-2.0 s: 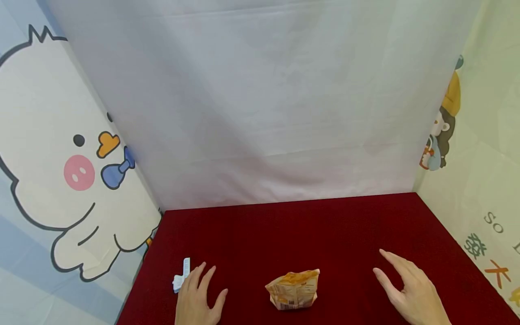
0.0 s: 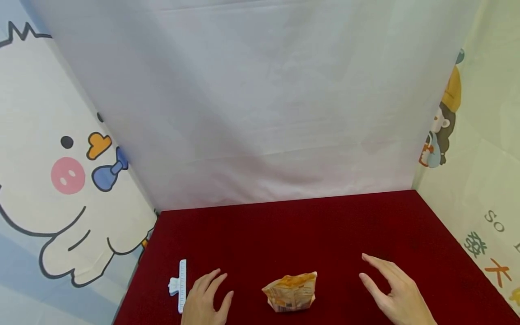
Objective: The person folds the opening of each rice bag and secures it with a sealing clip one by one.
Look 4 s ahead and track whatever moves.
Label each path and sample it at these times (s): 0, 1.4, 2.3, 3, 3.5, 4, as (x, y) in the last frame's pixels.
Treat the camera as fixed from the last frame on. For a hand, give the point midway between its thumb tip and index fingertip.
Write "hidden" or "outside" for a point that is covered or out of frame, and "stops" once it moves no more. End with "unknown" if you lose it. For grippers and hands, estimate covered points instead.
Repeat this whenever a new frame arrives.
left hand: (230, 276) (233, 277) (236, 278) (240, 279) (242, 279) (247, 281)
right hand: (352, 260) (347, 259) (343, 260) (338, 262) (336, 262) (334, 262)

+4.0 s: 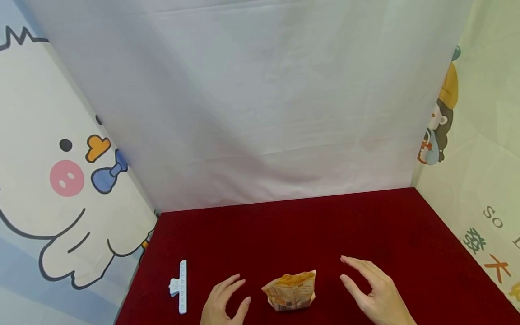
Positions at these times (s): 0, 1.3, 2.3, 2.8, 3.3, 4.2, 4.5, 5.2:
left hand: (246, 280) (255, 281) (259, 281) (263, 282) (264, 283) (266, 282) (267, 282) (273, 279)
right hand: (333, 260) (321, 266) (316, 270) (312, 269) (308, 267) (289, 269) (283, 274) (283, 274)

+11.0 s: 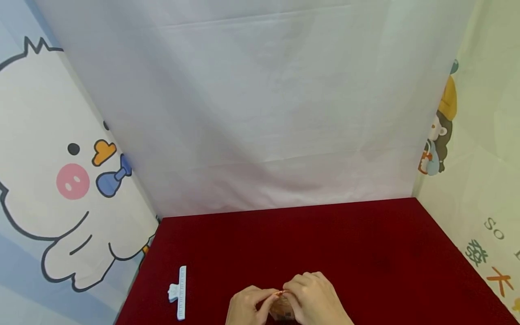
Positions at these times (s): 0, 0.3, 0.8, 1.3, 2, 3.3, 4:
orange and tan rice bag: (282, 307) (278, 308) (278, 307) (275, 308) (279, 307) (291, 304) (292, 304)

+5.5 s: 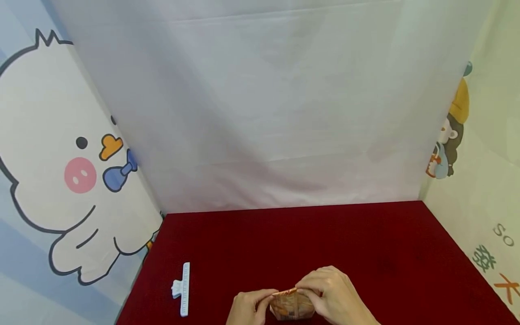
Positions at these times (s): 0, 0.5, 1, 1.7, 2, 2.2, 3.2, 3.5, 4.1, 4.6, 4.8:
left hand: (274, 286) (272, 289) (270, 289) (269, 293) (266, 293) (265, 293) (263, 295) (261, 294) stops

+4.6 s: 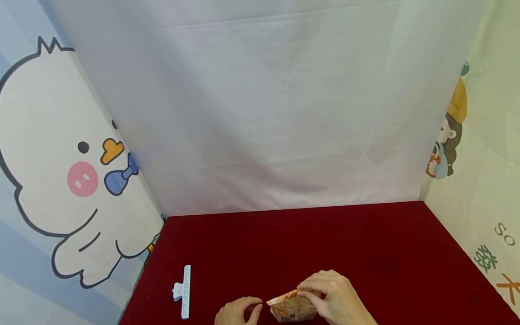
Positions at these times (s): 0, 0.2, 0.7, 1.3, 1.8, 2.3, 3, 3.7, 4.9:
left hand: (260, 296) (258, 295) (257, 294) (255, 294) (253, 293) (251, 294) (249, 294) (245, 294) (239, 293)

